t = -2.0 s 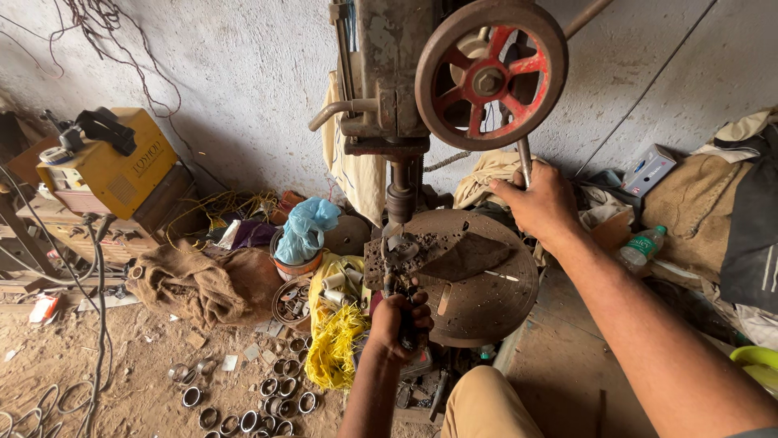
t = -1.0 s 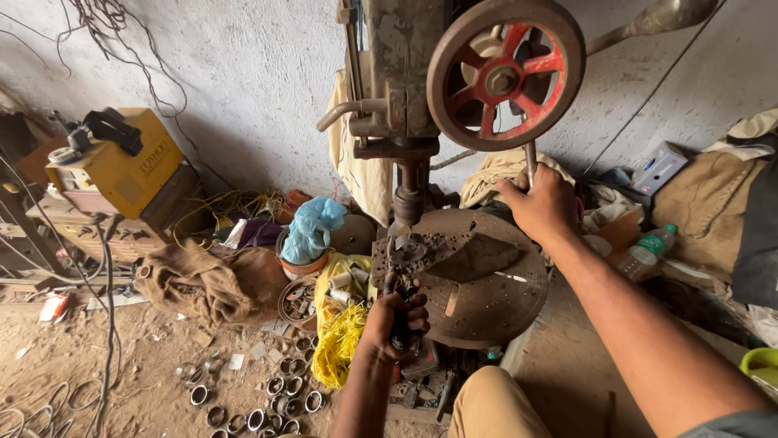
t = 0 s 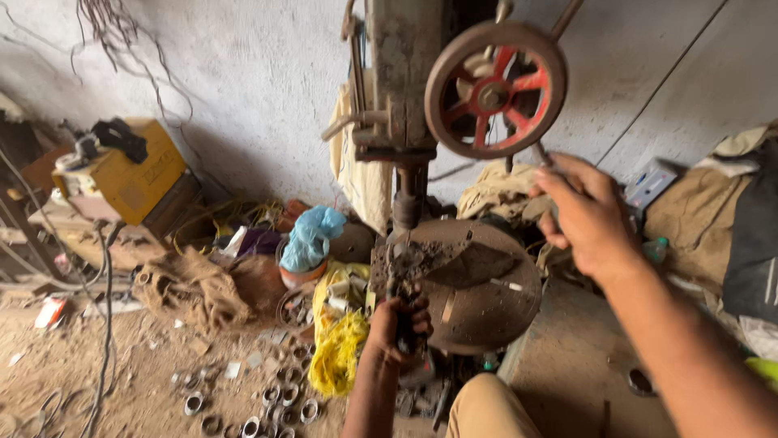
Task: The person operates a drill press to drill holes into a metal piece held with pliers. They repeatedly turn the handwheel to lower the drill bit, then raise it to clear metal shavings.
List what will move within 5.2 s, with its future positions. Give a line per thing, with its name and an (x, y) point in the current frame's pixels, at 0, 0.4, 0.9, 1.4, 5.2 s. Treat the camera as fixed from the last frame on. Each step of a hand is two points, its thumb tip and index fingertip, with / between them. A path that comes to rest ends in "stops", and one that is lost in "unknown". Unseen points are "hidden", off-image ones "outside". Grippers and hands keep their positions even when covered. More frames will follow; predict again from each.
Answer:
black-handled pliers: (401, 311) (397, 310) (401, 312) (401, 311) (397, 288)
drill press feed lever: (545, 161) (513, 178) (547, 172) (554, 163) (543, 160)
right hand: (536, 185)/(533, 170) (501, 196)/(505, 200) (537, 201)/(556, 171) (572, 165)/(572, 156) (521, 178)/(595, 102)

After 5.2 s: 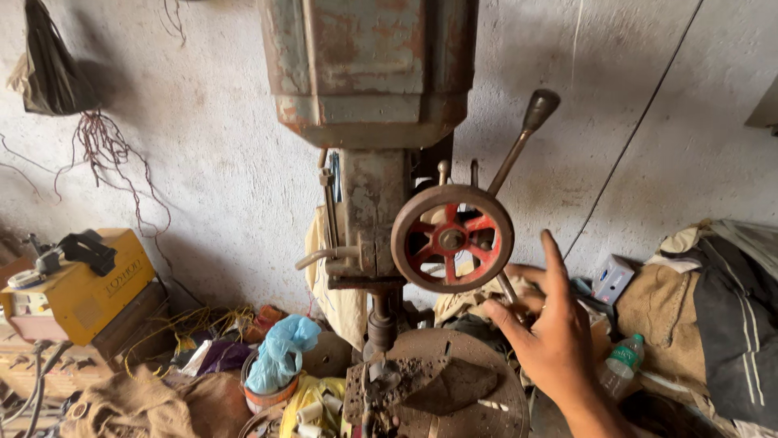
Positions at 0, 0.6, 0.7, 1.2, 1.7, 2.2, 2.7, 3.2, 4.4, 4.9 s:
black-handled pliers: (374, 416) outside outside outside (359, 433) (383, 420) (392, 426) (395, 415) (402, 432) (412, 433)
drill press feed lever: (507, 287) (510, 303) (519, 281) (526, 167) (524, 220) (515, 257) (514, 265) (515, 270) (523, 235) (524, 235)
left hand: (391, 425)/(397, 407) outside/(394, 426) outside/(393, 424) outside/(395, 433) outside outside outside/(385, 419) (423, 427)/(393, 404) (403, 425)/(419, 431) (410, 420)/(429, 416)
right hand: (488, 305)/(543, 236) (512, 324)/(514, 327) (532, 303)/(531, 305) (548, 117)/(547, 139) (551, 159)/(550, 203) (523, 255)/(534, 271) (519, 276)/(525, 288) (513, 282)/(518, 298) (519, 195)/(534, 224) (555, 186)/(543, 229)

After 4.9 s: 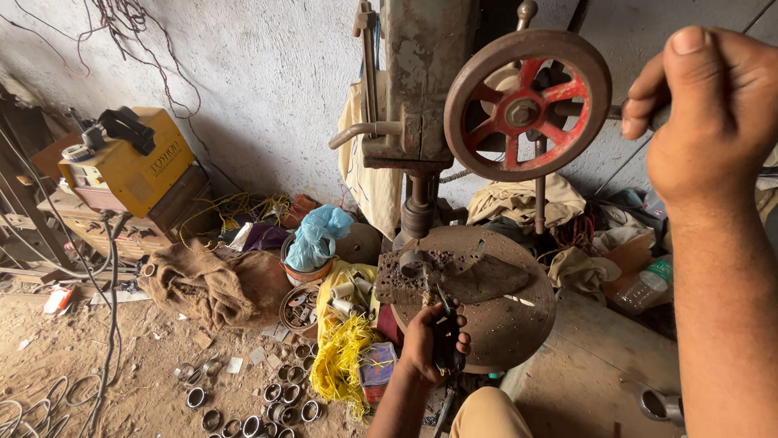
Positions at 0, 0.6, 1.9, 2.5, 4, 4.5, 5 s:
drill press feed lever: (616, 113) (617, 119) (594, 158) (599, 152) (558, 199) stops
right hand: (689, 37)/(644, 107) (704, 53)/(658, 121) (654, 148)/(616, 187) (632, 121)/(628, 137) (558, 203)/(540, 185) (542, 211)/(533, 212) (536, 204)/(539, 201)

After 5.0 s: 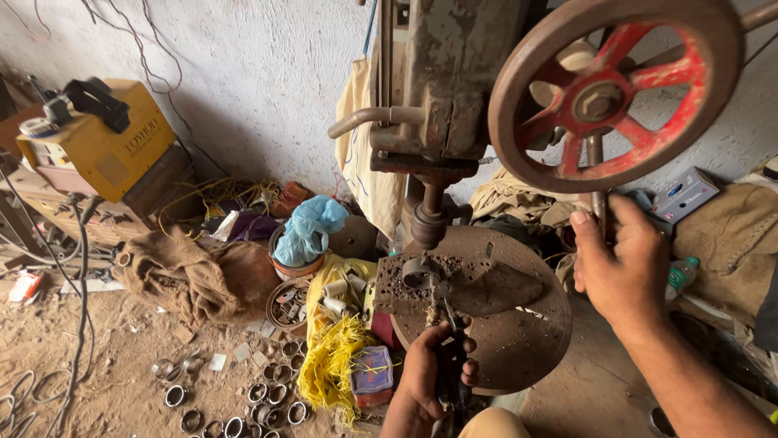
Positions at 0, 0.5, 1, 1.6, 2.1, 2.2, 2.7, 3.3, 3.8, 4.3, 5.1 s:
black-handled pliers: (445, 338) (442, 337) (440, 336) (440, 335) (439, 336) (438, 336) (438, 337) (438, 319) (438, 331) stops
left hand: (442, 326)/(465, 324) (450, 335)/(465, 324) (454, 342)/(462, 328) (451, 339)/(458, 327) (450, 338)/(458, 327) (450, 338)/(457, 327) (448, 339)/(457, 328) (459, 311)/(471, 297) (452, 329)/(463, 317) (449, 340)/(455, 328) (447, 341)/(454, 330)
right hand: (575, 214)/(577, 210) (587, 208)/(579, 201) (570, 205)/(574, 206) (564, 211)/(577, 215) (568, 211)/(574, 219) (568, 211)/(573, 219) (556, 215)/(563, 223) (549, 224)/(562, 225) (549, 222)/(566, 219) (548, 222)/(566, 218) (555, 216)/(568, 220)

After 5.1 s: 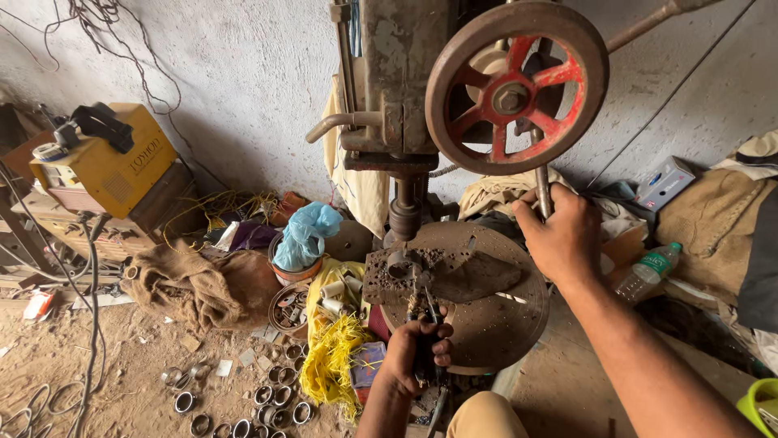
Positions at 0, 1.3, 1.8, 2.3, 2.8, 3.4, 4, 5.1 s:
right hand: (514, 203)/(527, 206) (524, 201)/(532, 201) (522, 193)/(533, 189) (526, 196)/(534, 191) (528, 203)/(536, 198) (527, 194)/(536, 190) stops

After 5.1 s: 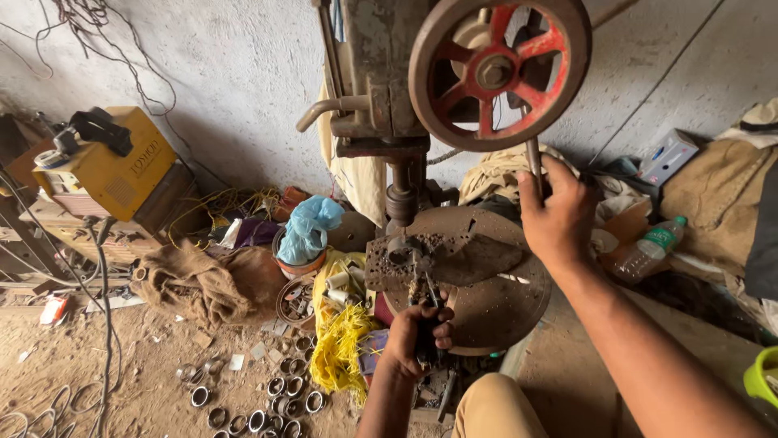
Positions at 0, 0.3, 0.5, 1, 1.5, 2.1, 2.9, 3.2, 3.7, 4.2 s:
right hand: (523, 173)/(530, 169) (523, 174)/(533, 167) (525, 171)/(534, 163) (527, 173)/(534, 166) (525, 176)/(534, 175) (521, 171)/(528, 183) (522, 174)/(531, 182) (525, 174)/(534, 186) (523, 173)/(528, 186) (518, 175)/(522, 178)

